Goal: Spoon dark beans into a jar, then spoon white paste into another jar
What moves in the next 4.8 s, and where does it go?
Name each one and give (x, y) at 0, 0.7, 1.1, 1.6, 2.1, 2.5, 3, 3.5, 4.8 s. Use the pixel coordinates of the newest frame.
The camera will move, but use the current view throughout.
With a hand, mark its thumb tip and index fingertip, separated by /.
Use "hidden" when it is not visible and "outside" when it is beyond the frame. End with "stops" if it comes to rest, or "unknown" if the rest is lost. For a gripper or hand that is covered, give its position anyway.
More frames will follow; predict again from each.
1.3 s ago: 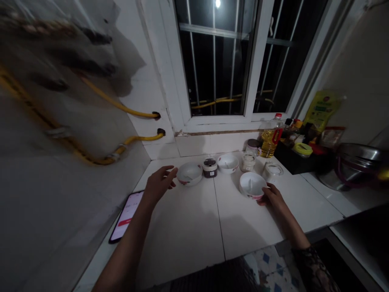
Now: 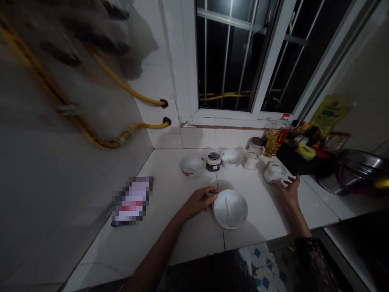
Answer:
clear jar with white rim and flip lid: (274, 172) (268, 174) (239, 167) (219, 168) (213, 176) (213, 178) (213, 180) stops
left hand: (218, 196)/(220, 192) (215, 190)/(216, 187) (229, 182)/(223, 159) (223, 178)/(215, 155) (218, 185)/(211, 162) (220, 188)/(213, 164) (214, 178)/(210, 162) (208, 165)/(211, 167) (216, 163)/(217, 165)
right hand: (271, 179)/(292, 171) (261, 179)/(276, 163) (232, 178)/(244, 155) (213, 181)/(227, 153) (224, 178)/(224, 158) (218, 184)/(215, 162) (216, 160)/(214, 158) (226, 161)/(225, 160) (229, 202)/(228, 200)

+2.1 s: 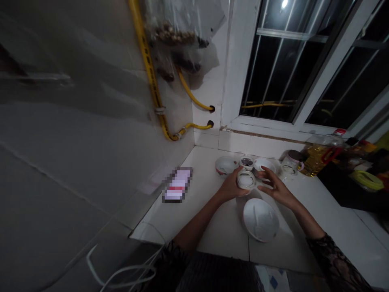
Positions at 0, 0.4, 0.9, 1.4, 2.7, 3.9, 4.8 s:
clear jar with white rim and flip lid: (246, 182) (245, 184) (244, 186) (244, 186) (244, 188) (242, 194) (234, 194)
small white spoon: hidden hidden hidden (258, 169) hidden (270, 216) (273, 217)
left hand: (249, 193)/(245, 168) (251, 195)/(246, 170) (247, 184)/(242, 167) (242, 170)/(243, 172) (249, 170)/(249, 172) (240, 176)/(240, 178) (229, 183)/(230, 179)
right hand: (257, 186)/(259, 166) (250, 191)/(249, 169) (252, 167)/(248, 164) (262, 170)/(258, 169) (258, 213)/(256, 211) (273, 210)/(271, 213) (277, 212)/(278, 215)

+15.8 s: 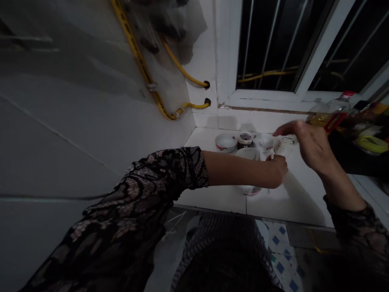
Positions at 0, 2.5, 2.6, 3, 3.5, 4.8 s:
white bowl with red pattern: (249, 188) (249, 188) (249, 188) (249, 188) (249, 188) (255, 175)
clear jar with white rim and flip lid: hidden hidden hidden hidden (253, 156) (231, 156)

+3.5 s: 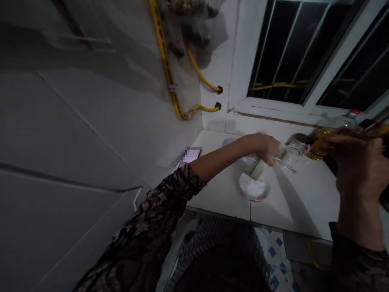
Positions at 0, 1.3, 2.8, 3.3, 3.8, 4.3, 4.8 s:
white bowl with red pattern: (254, 187) (258, 185) (265, 186) (265, 186) (267, 181) (266, 177) (268, 176)
clear jar with white rim and flip lid: (258, 165) (235, 162) (248, 163) (249, 162) (246, 162) stops
left hand: (269, 165)/(269, 161) (238, 149)/(242, 149) (253, 151)/(255, 148) (249, 166)/(250, 155) (246, 167)/(246, 155) (245, 165)/(245, 153) (237, 151)/(236, 150)

